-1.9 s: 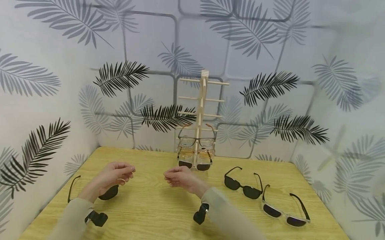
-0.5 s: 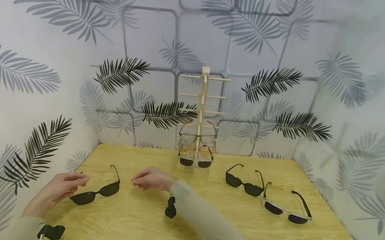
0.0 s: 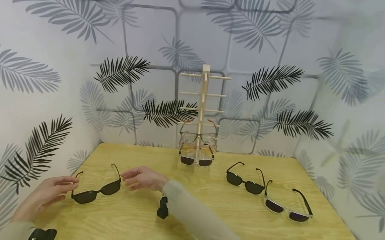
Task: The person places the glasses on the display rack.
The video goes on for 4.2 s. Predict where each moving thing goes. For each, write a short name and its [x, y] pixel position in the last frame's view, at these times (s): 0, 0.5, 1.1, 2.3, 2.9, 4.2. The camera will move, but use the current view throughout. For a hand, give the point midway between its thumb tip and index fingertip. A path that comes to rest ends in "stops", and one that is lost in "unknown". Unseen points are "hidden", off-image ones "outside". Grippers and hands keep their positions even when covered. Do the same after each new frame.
black sunglasses: [97, 191] [99, 192] [112, 191] [138, 174] [147, 162] [185, 136]
left hand: [91, 178] [92, 182] [103, 181] [125, 160] [132, 149] [166, 123]
right hand: [130, 174] [128, 176] [139, 174] [163, 163] [173, 150] [211, 125]

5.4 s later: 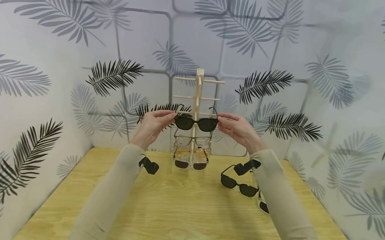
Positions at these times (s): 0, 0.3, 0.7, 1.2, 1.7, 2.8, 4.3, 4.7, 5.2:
left hand: [177, 113] [177, 112] [177, 113] [178, 113] [178, 118] [195, 150] [219, 167] stops
right hand: [217, 116] [216, 116] [215, 116] [219, 117] [222, 129] [225, 159] [256, 173] [253, 174] [248, 173]

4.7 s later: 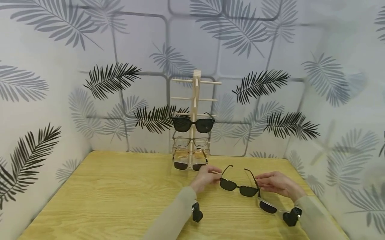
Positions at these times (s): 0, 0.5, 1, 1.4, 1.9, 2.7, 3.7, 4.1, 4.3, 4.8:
black sunglasses: [238, 187] [236, 185] [236, 181] [242, 175] [244, 166] [240, 157] [221, 140] [216, 137] [212, 135] [204, 125]
left hand: [220, 169] [218, 170] [218, 165] [223, 160] [225, 152] [218, 142] [201, 124] [196, 121] [193, 120] [185, 112]
right hand: [253, 174] [248, 173] [248, 168] [257, 163] [261, 156] [258, 145] [243, 128] [238, 125] [235, 123] [226, 113]

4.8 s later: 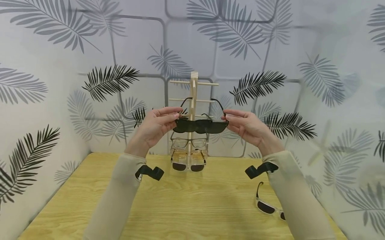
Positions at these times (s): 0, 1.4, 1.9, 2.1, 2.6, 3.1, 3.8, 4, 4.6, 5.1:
black sunglasses: [201, 125] [192, 110] [192, 106] stops
left hand: [183, 113] [175, 102] [175, 97] [175, 98] [176, 99] [174, 96] [179, 104] [181, 110] [195, 133] [209, 151]
right hand: [223, 114] [214, 101] [214, 99] [214, 100] [214, 101] [214, 101] [218, 113] [219, 122] [228, 148] [242, 159]

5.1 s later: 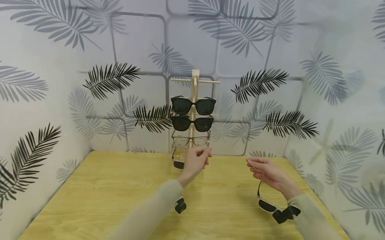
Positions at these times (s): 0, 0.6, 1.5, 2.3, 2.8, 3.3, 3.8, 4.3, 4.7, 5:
clear-framed sunglasses with black arms: [279, 209] [279, 209] [279, 209] [271, 208] [265, 202] [253, 193] [242, 183] [235, 171] [234, 164] [233, 161]
left hand: [211, 150] [223, 165] [247, 182] [253, 186] [247, 184] [240, 175] [231, 164] [228, 152] [222, 145] [221, 141]
right hand: [244, 158] [273, 170] [291, 190] [291, 198] [284, 190] [276, 180] [268, 172] [267, 161] [263, 152] [262, 150]

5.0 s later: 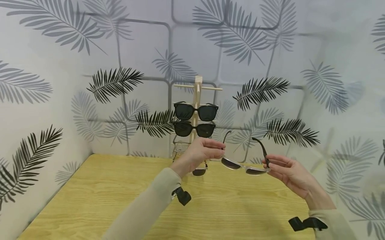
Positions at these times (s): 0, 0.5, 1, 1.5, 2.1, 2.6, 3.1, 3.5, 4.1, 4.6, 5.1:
clear-framed sunglasses with black arms: [243, 167] [242, 162] [243, 157] [239, 149] [235, 133] [225, 118] [213, 107] [206, 102] [200, 97] [199, 92] [200, 89]
left hand: [222, 147] [221, 142] [220, 136] [216, 129] [212, 116] [201, 103] [190, 94] [184, 91] [180, 86] [180, 83] [181, 81]
right hand: [263, 157] [263, 152] [264, 147] [260, 141] [259, 126] [248, 110] [237, 100] [230, 94] [222, 91] [221, 88] [221, 86]

